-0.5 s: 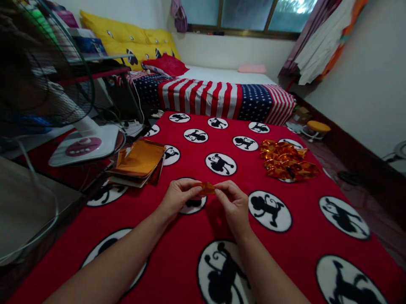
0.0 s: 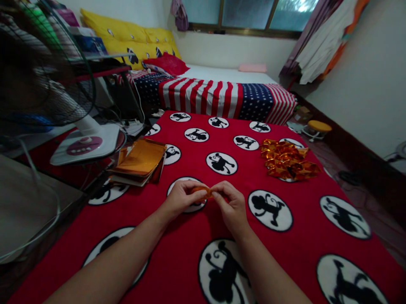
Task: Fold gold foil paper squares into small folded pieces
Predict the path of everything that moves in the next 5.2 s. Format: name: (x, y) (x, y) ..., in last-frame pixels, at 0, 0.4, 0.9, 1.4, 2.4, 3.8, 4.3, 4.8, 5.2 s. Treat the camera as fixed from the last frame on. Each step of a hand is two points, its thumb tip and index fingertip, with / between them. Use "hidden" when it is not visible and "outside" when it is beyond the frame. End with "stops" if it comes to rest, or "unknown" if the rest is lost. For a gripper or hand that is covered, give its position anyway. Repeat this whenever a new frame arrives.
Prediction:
folded gold foil paper: (202, 193) (203, 192) (208, 185) (210, 188) (213, 186) (205, 181) (199, 198) (192, 204) (195, 206)
left hand: (208, 193)/(207, 190) (208, 190)/(205, 189) (207, 188)/(205, 179) (210, 194)/(207, 202) (210, 192)/(205, 201) (205, 179)/(203, 174) (205, 184)/(210, 179) (209, 193)/(214, 185) (207, 185)/(213, 188)
right hand: (215, 192)/(211, 194) (212, 192)/(213, 194) (220, 188)/(220, 190) (222, 185)/(222, 188) (224, 183)/(224, 194) (213, 191)/(211, 195) (214, 192)/(212, 185) (208, 201)/(201, 194) (207, 202)/(200, 199)

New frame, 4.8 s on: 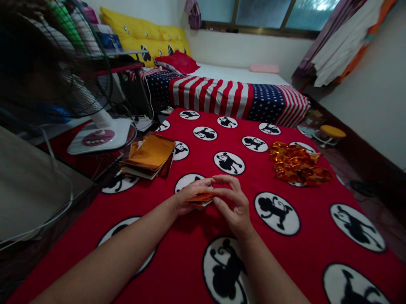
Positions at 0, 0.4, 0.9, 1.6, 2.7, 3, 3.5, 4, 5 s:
folded gold foil paper: (200, 199) (203, 202) (219, 191) (224, 195) (218, 177) (217, 179) (216, 179) (216, 179) (218, 184)
left hand: (218, 190)/(222, 184) (216, 183)/(221, 186) (216, 194)/(217, 187) (218, 195)/(215, 202) (213, 182)/(210, 188) (213, 183)/(210, 185) (214, 185)/(210, 184) (213, 184)/(210, 185) (215, 192)/(216, 196)
right hand: (217, 198)/(210, 191) (215, 199)/(209, 196) (225, 188)/(224, 188) (226, 186)/(229, 179) (220, 188)/(223, 184) (220, 190)/(221, 187) (217, 194)/(217, 183) (217, 193)/(214, 188) (219, 191)/(219, 184)

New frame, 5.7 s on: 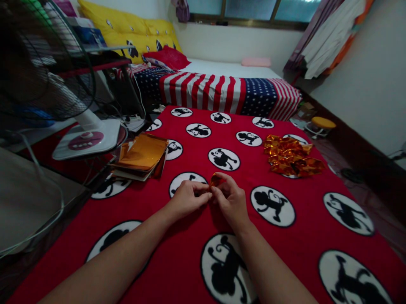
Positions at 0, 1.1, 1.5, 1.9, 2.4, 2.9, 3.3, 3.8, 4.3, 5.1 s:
folded gold foil paper: (215, 182) (208, 178) (208, 180) stops
left hand: (209, 195)/(212, 200) (204, 184)/(199, 174) (204, 184)/(204, 181) (196, 189)/(203, 188) (204, 188)/(203, 190) (203, 188)/(201, 190) (202, 189)/(201, 192) (202, 189)/(200, 189) (198, 185)/(199, 187) (197, 190)/(200, 192)
right hand: (214, 188)/(215, 176) (219, 191)/(213, 188) (212, 192)/(211, 191) (212, 191)/(212, 192) (212, 191)/(211, 191) (214, 190)/(213, 192) (215, 190)/(213, 193) (214, 190)/(212, 189) stops

